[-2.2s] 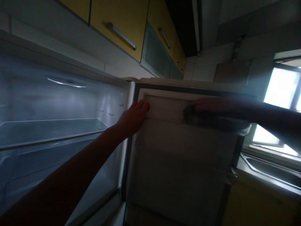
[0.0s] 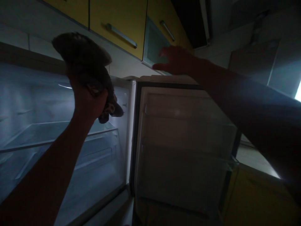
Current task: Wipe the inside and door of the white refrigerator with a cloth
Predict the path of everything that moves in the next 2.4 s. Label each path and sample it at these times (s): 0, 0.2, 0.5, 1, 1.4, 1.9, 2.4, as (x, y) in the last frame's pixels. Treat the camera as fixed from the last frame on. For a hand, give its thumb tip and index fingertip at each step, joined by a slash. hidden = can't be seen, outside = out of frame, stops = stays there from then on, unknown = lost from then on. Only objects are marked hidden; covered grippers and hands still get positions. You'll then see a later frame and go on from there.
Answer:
dark patterned cloth: hidden hidden (134, 120) (132, 152) (135, 117) (133, 173) (136, 152)
white refrigerator door: (184, 149) (186, 149) (183, 147) (183, 145) (183, 144) (181, 140) (182, 139)
right hand: (151, 70)/(158, 59) (168, 80)/(178, 80) (166, 80)/(175, 81) stops

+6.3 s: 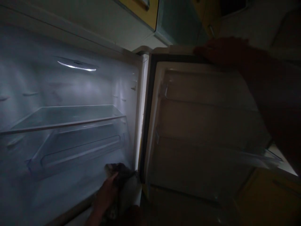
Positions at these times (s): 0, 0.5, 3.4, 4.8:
dark patterned cloth: (119, 179) (146, 123) (218, 77) hidden
white refrigerator door: (203, 134) (206, 141) (192, 135) (194, 129)
left hand: (121, 181)/(126, 175) (150, 114)/(147, 109) (179, 100)/(170, 96) (86, 198)/(90, 186)
right hand: (192, 48)/(203, 50) (193, 51)/(202, 55) (235, 73)/(235, 62) unknown

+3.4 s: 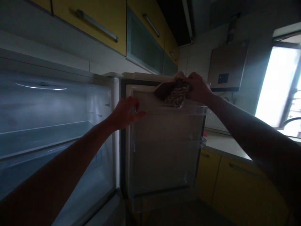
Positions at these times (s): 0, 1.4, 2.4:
left hand: (144, 114)/(137, 111) outside/(56, 223) outside

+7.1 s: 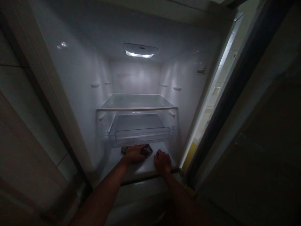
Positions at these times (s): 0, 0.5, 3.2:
dark patterned cloth: (139, 151) (123, 158) (105, 167)
left hand: (146, 156)/(146, 150) (129, 163)/(129, 152) (117, 200)/(120, 195)
right hand: (158, 154)/(157, 155) (157, 154)/(156, 155) (108, 162)/(110, 152)

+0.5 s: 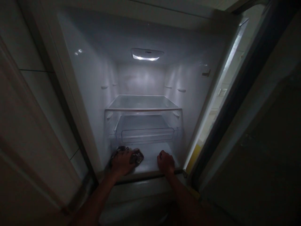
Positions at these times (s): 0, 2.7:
dark patterned cloth: (127, 157) (111, 164)
left hand: (133, 162)/(133, 151) (121, 197)/(124, 193)
right hand: (160, 155)/(160, 156) (113, 160)/(115, 150)

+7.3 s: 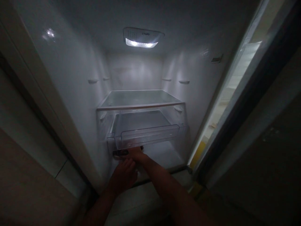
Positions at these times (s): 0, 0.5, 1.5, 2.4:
dark patterned cloth: hidden (160, 146) (156, 156) (132, 155)
left hand: (134, 171)/(135, 167) (134, 169)/(134, 166) (134, 164)/(134, 155) (132, 165)/(132, 152)

